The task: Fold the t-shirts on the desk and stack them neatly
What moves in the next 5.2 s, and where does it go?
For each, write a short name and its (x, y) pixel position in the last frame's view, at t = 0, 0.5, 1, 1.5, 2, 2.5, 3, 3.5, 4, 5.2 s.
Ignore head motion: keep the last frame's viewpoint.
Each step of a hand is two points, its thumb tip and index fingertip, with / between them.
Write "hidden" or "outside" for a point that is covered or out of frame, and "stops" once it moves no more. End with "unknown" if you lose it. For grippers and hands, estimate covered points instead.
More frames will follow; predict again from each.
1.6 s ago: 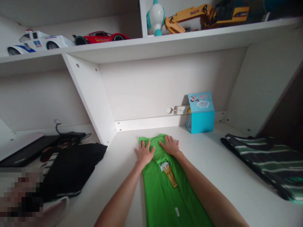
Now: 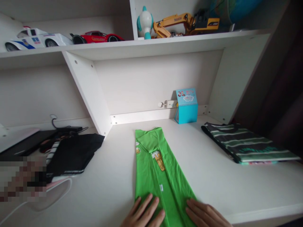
green t-shirt: (160, 177) (160, 156) (159, 156) (160, 157) (161, 159) (160, 159) (161, 158) (161, 159) (160, 148) (173, 164)
left hand: outside/(166, 218) (145, 142)/(144, 143) (143, 137)/(144, 136) (143, 140)/(142, 140) (143, 143)/(144, 138) (142, 142)/(141, 139) (143, 138)/(143, 136) (144, 141)/(144, 138) (142, 130)/(142, 124) (158, 151)/(159, 142)

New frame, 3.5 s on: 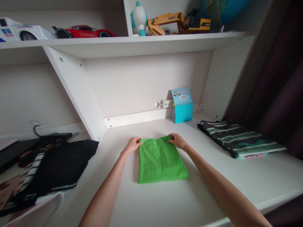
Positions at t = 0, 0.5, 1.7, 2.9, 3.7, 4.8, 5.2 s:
green t-shirt: (161, 161) (161, 150) (178, 168) (197, 167) (243, 139) (247, 132) (247, 132)
left hand: (142, 143)/(143, 140) (141, 132)/(140, 126) (160, 154)/(159, 144) (168, 175)/(158, 160) (203, 144)/(194, 129) (157, 143)/(157, 140) (95, 142)/(95, 138)
right hand: (169, 141)/(167, 139) (170, 129)/(169, 127) (178, 164)/(178, 150) (193, 157)/(192, 155) (228, 135)/(221, 129) unknown

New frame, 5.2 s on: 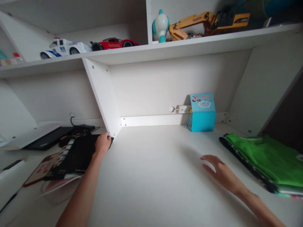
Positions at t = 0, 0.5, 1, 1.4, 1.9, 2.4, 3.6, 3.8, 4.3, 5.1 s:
black t-shirt with white lettering: (83, 153) (85, 152) (183, 171) (205, 162) (215, 118) (188, 167) (159, 168) (164, 170) (166, 177) (163, 176)
left hand: (110, 137)/(111, 134) (106, 134)/(108, 133) (171, 143)/(175, 143) (179, 149)/(176, 147) (152, 106)/(148, 108) (142, 88)/(137, 94) (153, 154)/(151, 144) (152, 156)/(151, 145) (153, 165)/(152, 150) (133, 142)/(127, 139)
right hand: (205, 165)/(202, 160) (203, 169)/(199, 164) (184, 149)/(181, 136) (207, 123)/(204, 123) (265, 77)/(265, 83) unknown

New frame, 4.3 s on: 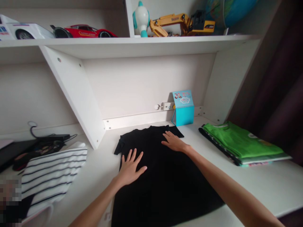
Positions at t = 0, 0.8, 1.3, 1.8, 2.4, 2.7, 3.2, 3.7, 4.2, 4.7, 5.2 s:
black t-shirt with white lettering: (161, 177) (157, 176) (155, 169) (156, 170) (156, 170) (156, 170) (158, 171) (158, 175) (163, 180) (165, 183) (166, 181)
left hand: (146, 167)/(143, 152) (121, 147)/(114, 144) (135, 143)/(132, 138) (119, 142)/(118, 141) (115, 140)/(115, 136) (139, 143)/(138, 137) (139, 144)/(135, 137) unknown
right hand: (163, 142)/(164, 135) (168, 137)/(172, 132) unknown

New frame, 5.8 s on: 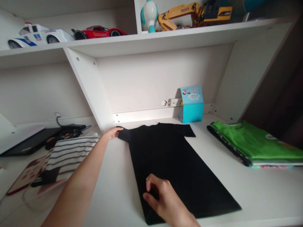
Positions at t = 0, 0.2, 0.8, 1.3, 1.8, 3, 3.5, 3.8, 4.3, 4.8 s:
black t-shirt with white lettering: (173, 169) (175, 168) (179, 166) (176, 169) (168, 163) (175, 167) (174, 168) (174, 168) (169, 168) (168, 169)
left hand: (124, 129)/(123, 129) (136, 119)/(135, 118) (158, 123)/(156, 122) (147, 138)/(146, 133) (147, 139)/(146, 134) (148, 139)/(149, 134) (148, 140)/(150, 136) (148, 141)/(150, 136) (147, 141)/(147, 131) (145, 139)/(147, 132)
right hand: (149, 194)/(149, 193) (157, 194)/(152, 186) (163, 211)/(157, 202) (168, 146)/(167, 150) (163, 128)/(164, 128) (187, 128)/(190, 127) (184, 126)/(186, 126) (186, 127)/(189, 129) (161, 121)/(159, 120) (156, 127)/(156, 128)

